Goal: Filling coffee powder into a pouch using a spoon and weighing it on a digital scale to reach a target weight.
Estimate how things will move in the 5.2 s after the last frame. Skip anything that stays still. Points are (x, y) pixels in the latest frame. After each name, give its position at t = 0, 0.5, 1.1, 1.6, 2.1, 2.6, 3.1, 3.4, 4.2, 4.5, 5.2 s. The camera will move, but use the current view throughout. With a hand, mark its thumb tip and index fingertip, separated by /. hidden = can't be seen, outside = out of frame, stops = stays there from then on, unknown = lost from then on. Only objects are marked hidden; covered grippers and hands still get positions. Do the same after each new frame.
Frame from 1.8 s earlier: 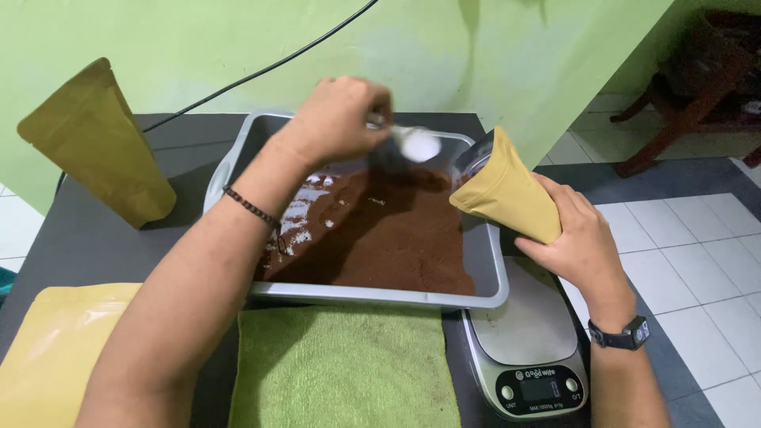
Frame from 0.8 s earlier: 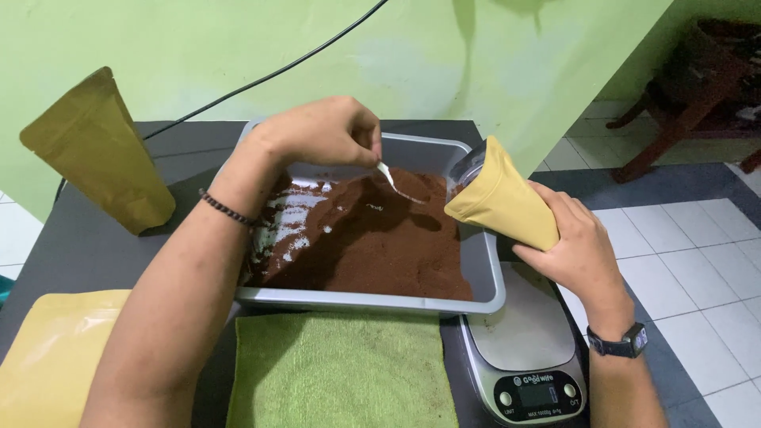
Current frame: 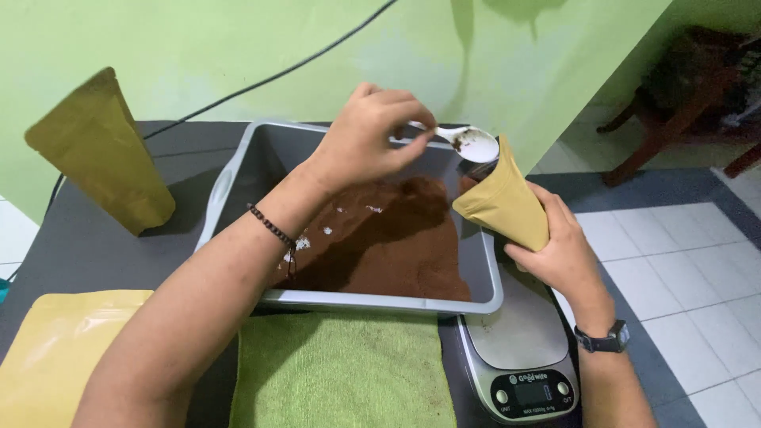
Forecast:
white plastic spoon: (455, 138) (425, 131) (411, 127) (404, 133) (392, 162) (401, 214) (391, 210) (361, 179) (448, 172) (348, 201) (362, 207)
open yellow foil-lined pouch: (505, 202) (610, 226) (571, 285) (567, 286) (567, 286) (567, 286) (563, 260) (540, 233) (500, 228) (521, 234) (511, 243)
left hand: (427, 134)/(433, 129) (404, 129)/(408, 129) (392, 124)/(391, 127) (385, 128)/(386, 129) (377, 154)/(374, 156) (397, 216)/(397, 211) (388, 198)/(381, 196) (352, 163)/(344, 163) (407, 168)/(416, 161) (336, 204)/(335, 193) (357, 194)/(346, 201)
right hand: (506, 250)/(525, 183) (558, 255)/(569, 224) (515, 317)/(552, 284) (637, 339)/(661, 300) (626, 326)/(633, 313) (548, 364)/(624, 275) (523, 295)/(578, 243) (534, 282)/(549, 206) (500, 279)/(507, 198) (518, 286)/(536, 210) (514, 296)/(523, 216)

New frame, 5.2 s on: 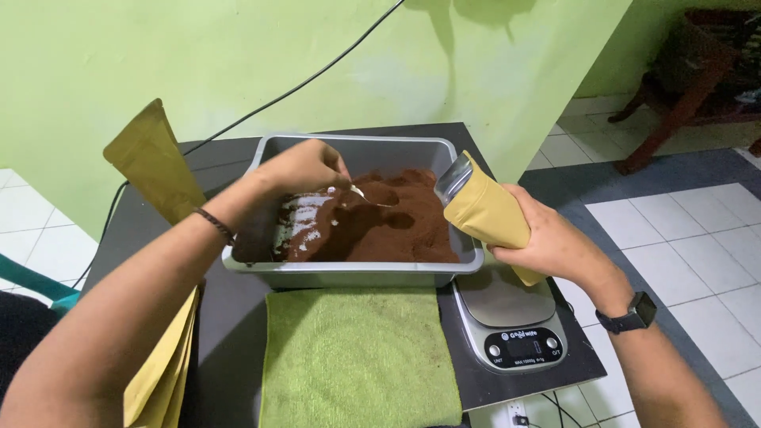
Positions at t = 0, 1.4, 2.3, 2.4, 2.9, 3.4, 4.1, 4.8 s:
white plastic spoon: (360, 193) (393, 138) (382, 168) (378, 173) (402, 185) (415, 194) (421, 176) (413, 166)
open yellow foil-lined pouch: (490, 214) (545, 227) (545, 236) (545, 236) (545, 236) (539, 222) (522, 160) (511, 167)
left hand: (355, 182)/(347, 189) (373, 134)/(375, 136) (369, 170)/(365, 164) (366, 172)/(363, 167) (379, 184)/(383, 173) (403, 184)/(403, 184) (399, 172)/(408, 166) (392, 172)/(399, 166)
right hand: (491, 255)/(495, 188) (499, 252)/(519, 237) (582, 268)/(593, 273) (594, 266)/(592, 269) (596, 261)/(600, 224) (510, 259)/(544, 221) (486, 190)/(522, 165) (496, 187)/(515, 172)

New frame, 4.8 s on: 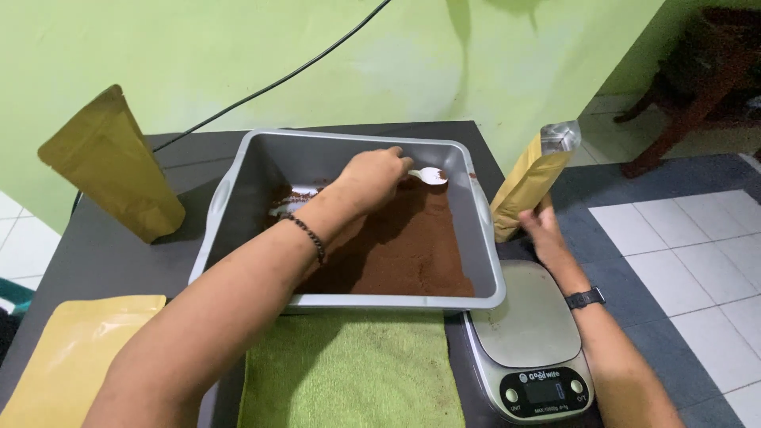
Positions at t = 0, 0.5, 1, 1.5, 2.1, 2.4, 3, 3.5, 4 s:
white plastic spoon: (420, 174) (419, 190) (424, 179) (421, 195) (421, 205) (422, 199) (420, 196) (421, 192) (421, 187)
left hand: (395, 180)/(403, 173) (388, 202)/(394, 202) (397, 191)/(408, 179) (397, 206)/(398, 204) (394, 209)/(395, 207) (398, 197)/(395, 197) stops
right hand: (517, 204)/(534, 185) (572, 185)/(536, 168) (557, 182)/(528, 169) (553, 181)/(529, 172) (554, 182)/(533, 174) stops

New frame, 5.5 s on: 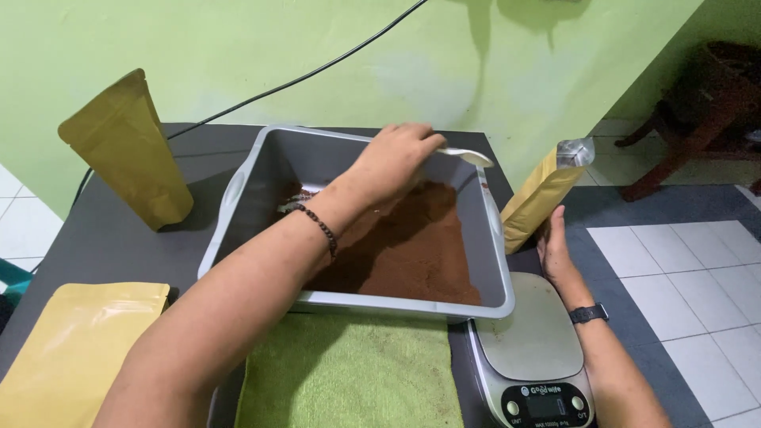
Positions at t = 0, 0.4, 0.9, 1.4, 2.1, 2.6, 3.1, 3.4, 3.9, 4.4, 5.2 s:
white plastic spoon: (461, 153) (464, 172) (462, 174) (464, 166) (459, 154) (465, 165) (459, 152) (457, 171) (475, 182) (450, 179) (415, 184)
left hand: (424, 159)/(438, 144) (428, 166)/(446, 162) (432, 163)/(448, 162) (426, 158)/(440, 158) (423, 152)/(443, 151) (431, 167)/(450, 161) (423, 156)/(440, 151) (435, 170)/(439, 161) (452, 192)/(457, 174) (441, 181)/(436, 162) (399, 184)/(399, 170)

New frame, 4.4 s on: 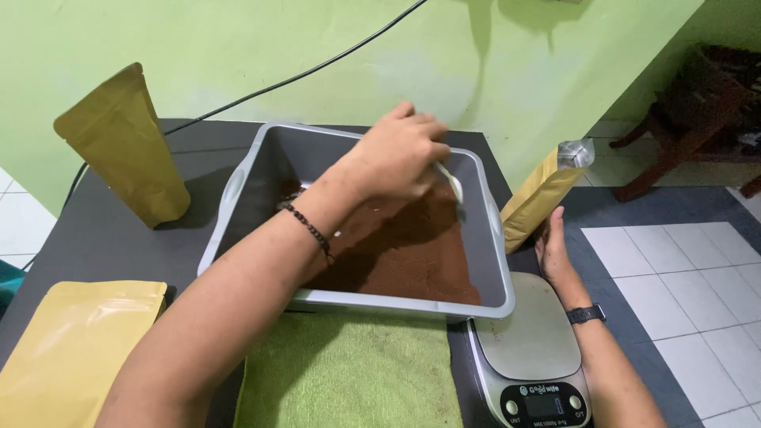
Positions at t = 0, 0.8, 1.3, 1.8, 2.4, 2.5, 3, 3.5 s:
white plastic spoon: (449, 177) (414, 182) (421, 206) (434, 218) (429, 208) (432, 196) (429, 191) (429, 188)
left hand: (440, 179)/(436, 160) (398, 182)/(398, 168) (410, 203)/(404, 194) (414, 210)/(415, 210) (407, 203)/(405, 207) (410, 193)/(408, 194) (408, 195)/(415, 180) (406, 188)/(407, 188)

